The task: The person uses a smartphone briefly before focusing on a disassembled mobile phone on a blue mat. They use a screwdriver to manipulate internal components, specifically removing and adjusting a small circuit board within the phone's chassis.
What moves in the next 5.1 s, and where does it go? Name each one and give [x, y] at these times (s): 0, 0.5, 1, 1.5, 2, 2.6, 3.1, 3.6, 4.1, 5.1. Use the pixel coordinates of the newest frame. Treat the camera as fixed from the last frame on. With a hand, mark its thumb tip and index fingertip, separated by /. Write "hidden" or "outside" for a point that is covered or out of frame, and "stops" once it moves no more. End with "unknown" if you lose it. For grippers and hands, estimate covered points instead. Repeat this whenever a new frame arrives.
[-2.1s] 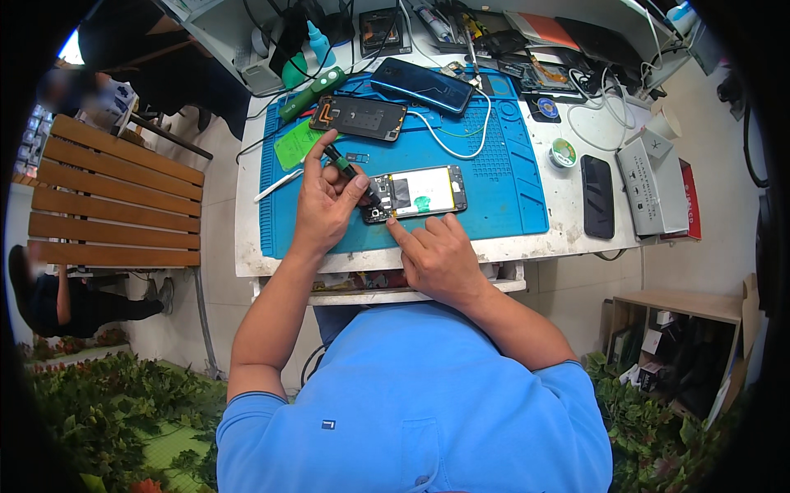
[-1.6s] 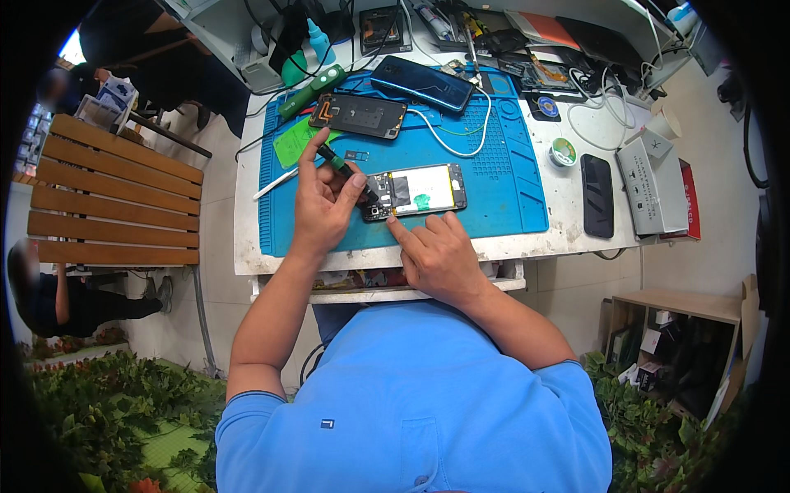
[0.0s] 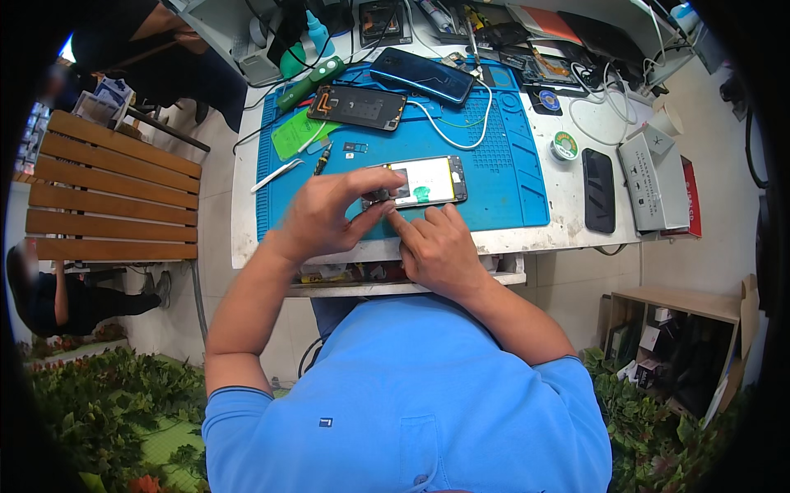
green and black screwdriver: [379, 195] hidden hidden hidden hidden [369, 189] [307, 167] [317, 94] [354, 74] [342, 152]
left hand: [391, 205]/[398, 176] [382, 198]/[403, 183] [377, 192]/[403, 177] [384, 198]/[404, 183] [387, 198]/[424, 181] [389, 206]/[372, 148] [333, 175]/[272, 126] [343, 108]/[299, 58] [376, 87]/[348, 39] [364, 154]/[323, 118]
right hand: [409, 240]/[392, 210] [410, 239]/[387, 208] [410, 239]/[389, 208] [413, 239]/[395, 212] [422, 237]/[406, 212] [421, 214]/[406, 163] [421, 206]/[403, 158] [421, 216]/[414, 159] [419, 218]/[412, 161] unknown

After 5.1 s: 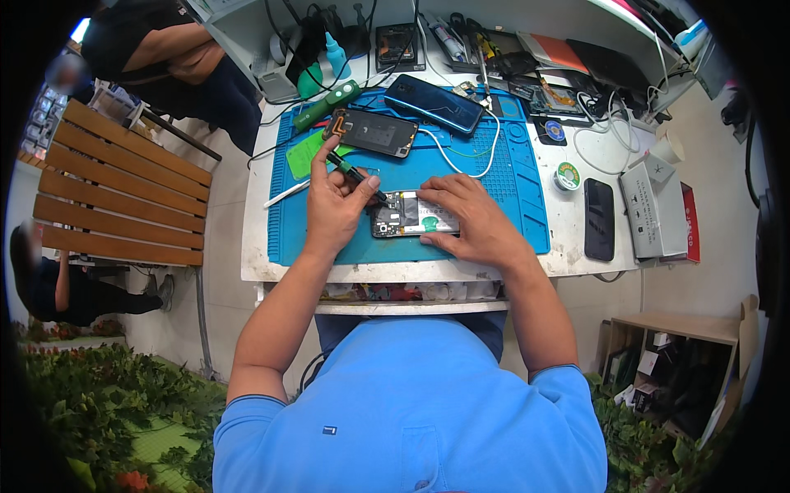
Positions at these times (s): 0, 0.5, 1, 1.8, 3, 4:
green and black screwdriver: [354, 175] [356, 176] [355, 176] hidden [385, 179] [337, 169]
left hand: [376, 178]/[338, 141] [377, 178]/[340, 141] [376, 182]/[337, 140] [386, 197]/[401, 185] [402, 195]/[433, 147] [365, 179]/[309, 129]

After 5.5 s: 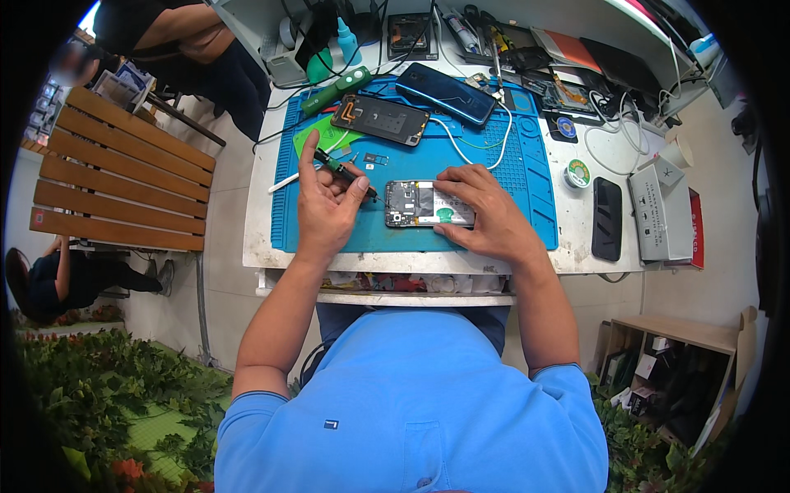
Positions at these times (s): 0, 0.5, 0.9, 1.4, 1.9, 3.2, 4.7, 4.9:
green and black screwdriver: [343, 173] [361, 189] hidden hidden hidden [358, 127] [375, 151] [367, 165]
black phone back cover: [381, 120] [381, 120] [381, 120] [381, 120] [381, 120] [388, 119] [415, 155] [406, 157]
left hand: [365, 180]/[318, 134] [380, 201]/[366, 159] [366, 192]/[385, 174] [384, 196]/[411, 174] [383, 197]/[416, 171] [354, 134]/[362, 122] [388, 166]/[375, 159] [372, 179]/[368, 156]

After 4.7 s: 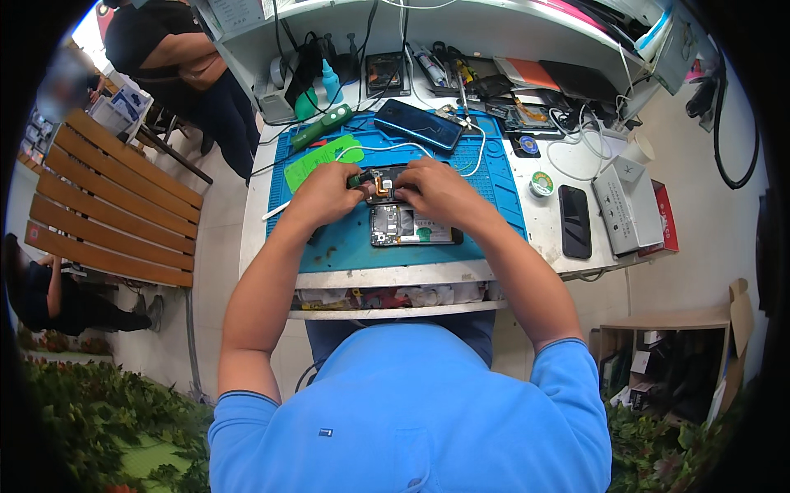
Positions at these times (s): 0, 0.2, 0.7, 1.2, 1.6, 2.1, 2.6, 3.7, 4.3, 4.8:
green and black screwdriver: [357, 181] [347, 194] [326, 206] [314, 233] stops
left hand: [369, 194]/[357, 188] [355, 206]/[351, 186] [354, 213]/[343, 195] [385, 191]/[378, 198] [386, 200]/[379, 201] [387, 202]/[380, 199] [385, 210]/[380, 205] stops
right hand: [398, 196]/[399, 189] [389, 197]/[393, 192] [392, 194]/[397, 192] [391, 201]/[393, 195] [405, 198]/[404, 194] [412, 207]/[405, 200] [412, 214]/[403, 209] [420, 215]/[398, 210] stops

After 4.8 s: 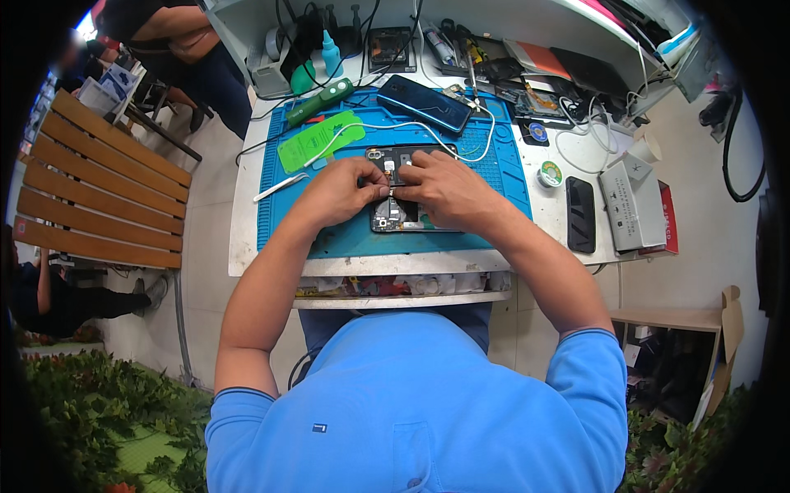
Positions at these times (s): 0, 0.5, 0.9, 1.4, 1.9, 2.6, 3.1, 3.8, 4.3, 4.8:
left hand: [387, 193]/[381, 188] [385, 193]/[380, 187] [347, 168]/[342, 161] [346, 168]/[345, 160] [354, 162]/[348, 151] [350, 178]/[346, 167] [392, 187]/[390, 175] [393, 180]/[384, 175] [393, 186]/[387, 182] [370, 174]/[362, 163]
right hand: [422, 202]/[397, 196] [427, 198]/[398, 190] [423, 198]/[394, 191] [448, 199]/[422, 186] [439, 173]/[434, 162] [412, 162]/[408, 160] [397, 182]/[409, 162] [400, 185]/[396, 176] [405, 188]/[403, 179] [407, 193]/[399, 185]

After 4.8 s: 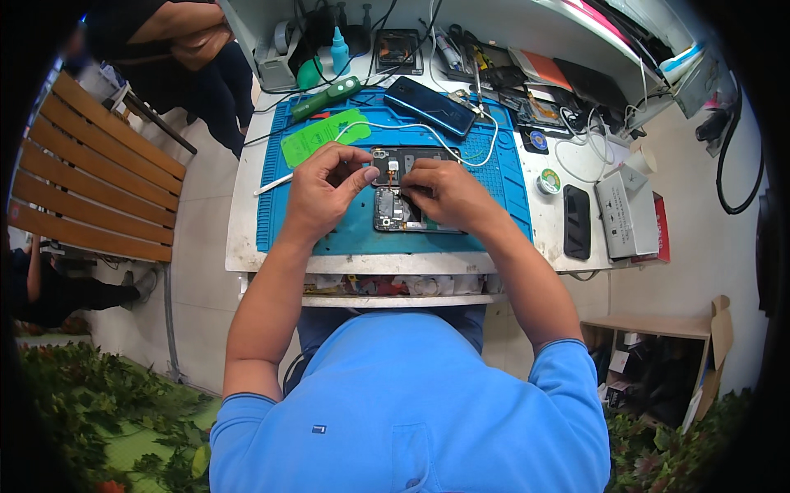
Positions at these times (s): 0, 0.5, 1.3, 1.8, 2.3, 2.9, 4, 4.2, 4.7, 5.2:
left hand: [375, 173]/[367, 161] [376, 177]/[366, 163] [374, 177]/[365, 162] [376, 179]/[368, 164] [377, 178]/[367, 162] [380, 181]/[366, 163] [377, 183]/[372, 171] [377, 183]/[373, 171] [377, 184]/[373, 170] [318, 164]/[315, 155]
right hand: [410, 194]/[401, 186] [409, 192]/[403, 186] [413, 191]/[403, 189] [409, 189]/[407, 186] [420, 192]/[413, 191] [412, 193]/[409, 187] [435, 213]/[408, 189] [434, 209]/[408, 187] [433, 211]/[407, 192] [422, 223]/[409, 197]

